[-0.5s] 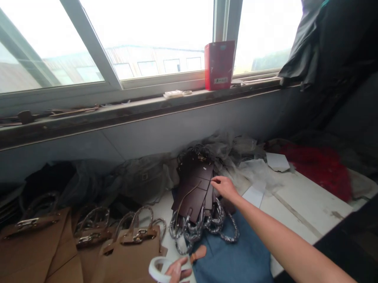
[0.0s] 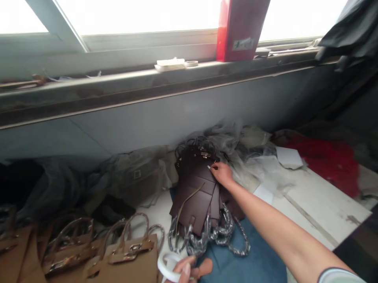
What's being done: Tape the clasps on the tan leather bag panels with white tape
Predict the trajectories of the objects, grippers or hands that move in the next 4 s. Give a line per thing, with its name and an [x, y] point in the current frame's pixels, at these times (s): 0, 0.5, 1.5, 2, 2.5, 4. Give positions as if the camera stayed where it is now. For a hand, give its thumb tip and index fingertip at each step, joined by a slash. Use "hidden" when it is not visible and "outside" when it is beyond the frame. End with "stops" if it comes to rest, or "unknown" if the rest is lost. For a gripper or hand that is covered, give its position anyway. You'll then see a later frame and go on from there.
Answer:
white tape roll: hidden [158, 233] [166, 182] [170, 180] [163, 181] [172, 173]
stack of dark brown leather bag panels: [197, 193] [197, 193] [198, 191] [199, 189] [197, 191] [214, 179]
right hand: [212, 168]/[211, 168] [224, 178]/[223, 182] [276, 222]/[273, 225] [217, 175]/[222, 173] [213, 173]/[213, 173] [215, 162]/[214, 153]

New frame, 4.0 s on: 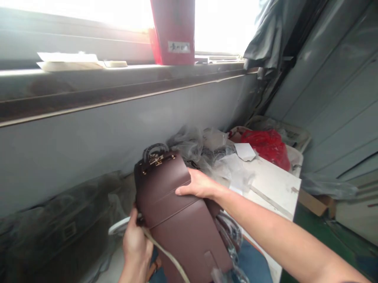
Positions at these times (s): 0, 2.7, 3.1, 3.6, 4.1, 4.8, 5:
white tape roll: [120, 226] outside outside [102, 250] [120, 250] outside outside
stack of dark brown leather bag panels: [180, 216] [237, 177] stops
blue canvas bag with tan tabs: [251, 263] [210, 277] [206, 254] [170, 210] [176, 208] [143, 236] [141, 240]
left hand: [141, 208]/[145, 199] outside outside/[155, 270] [128, 227]/[128, 224] [140, 226]/[141, 228] unknown
right hand: [177, 193]/[175, 179] [215, 231]/[215, 213] [218, 208]/[218, 202] [173, 166]/[176, 158] [183, 173]/[187, 172] [158, 207]/[158, 193] [151, 226]/[148, 213]

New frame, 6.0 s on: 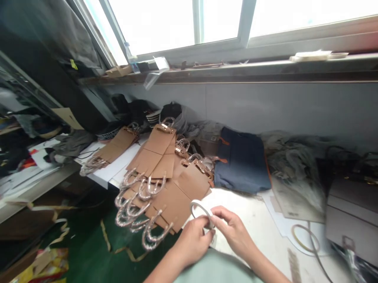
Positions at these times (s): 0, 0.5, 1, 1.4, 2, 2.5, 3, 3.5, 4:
white tape roll: [202, 214] [166, 197] [152, 201] [158, 195] [174, 187] [182, 201] [187, 194] [190, 181] [193, 179]
left hand: [213, 230]/[218, 228] [161, 207]/[163, 201] [147, 204]/[153, 199] [162, 212]/[166, 204] [180, 205]/[183, 198] [185, 206]/[185, 197] [190, 193]/[192, 195] [189, 182]/[191, 184] [193, 178]/[193, 181]
right hand: [212, 216]/[210, 221] [176, 196]/[174, 201] [164, 196]/[160, 194] [173, 199]/[170, 198] [186, 193]/[186, 198] [191, 198]/[193, 203] [198, 188]/[200, 189] [196, 179]/[195, 179] [199, 180]/[198, 179]

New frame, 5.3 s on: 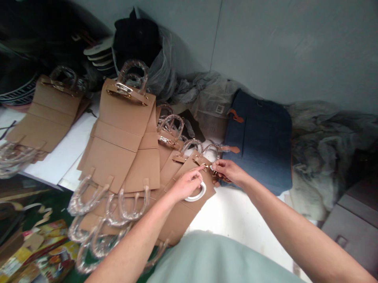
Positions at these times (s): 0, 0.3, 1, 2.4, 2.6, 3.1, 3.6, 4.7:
white tape roll: [195, 190] [195, 190] [182, 193] hidden [164, 205] [169, 245] [206, 229] [191, 206]
tan leather bag panel with clasp: [180, 206] [180, 206] [180, 206] [173, 208] [172, 211] [186, 237] [210, 261] [197, 233]
left hand: [203, 180]/[201, 185] [202, 180]/[201, 184] [186, 181]/[185, 188] unknown
right hand: [212, 166]/[215, 170] [208, 164]/[210, 168] [208, 164]/[211, 171] [205, 163]/[210, 171] [209, 163]/[210, 166] [220, 213]/[220, 198] [229, 228]/[225, 217] [201, 206]/[203, 208]

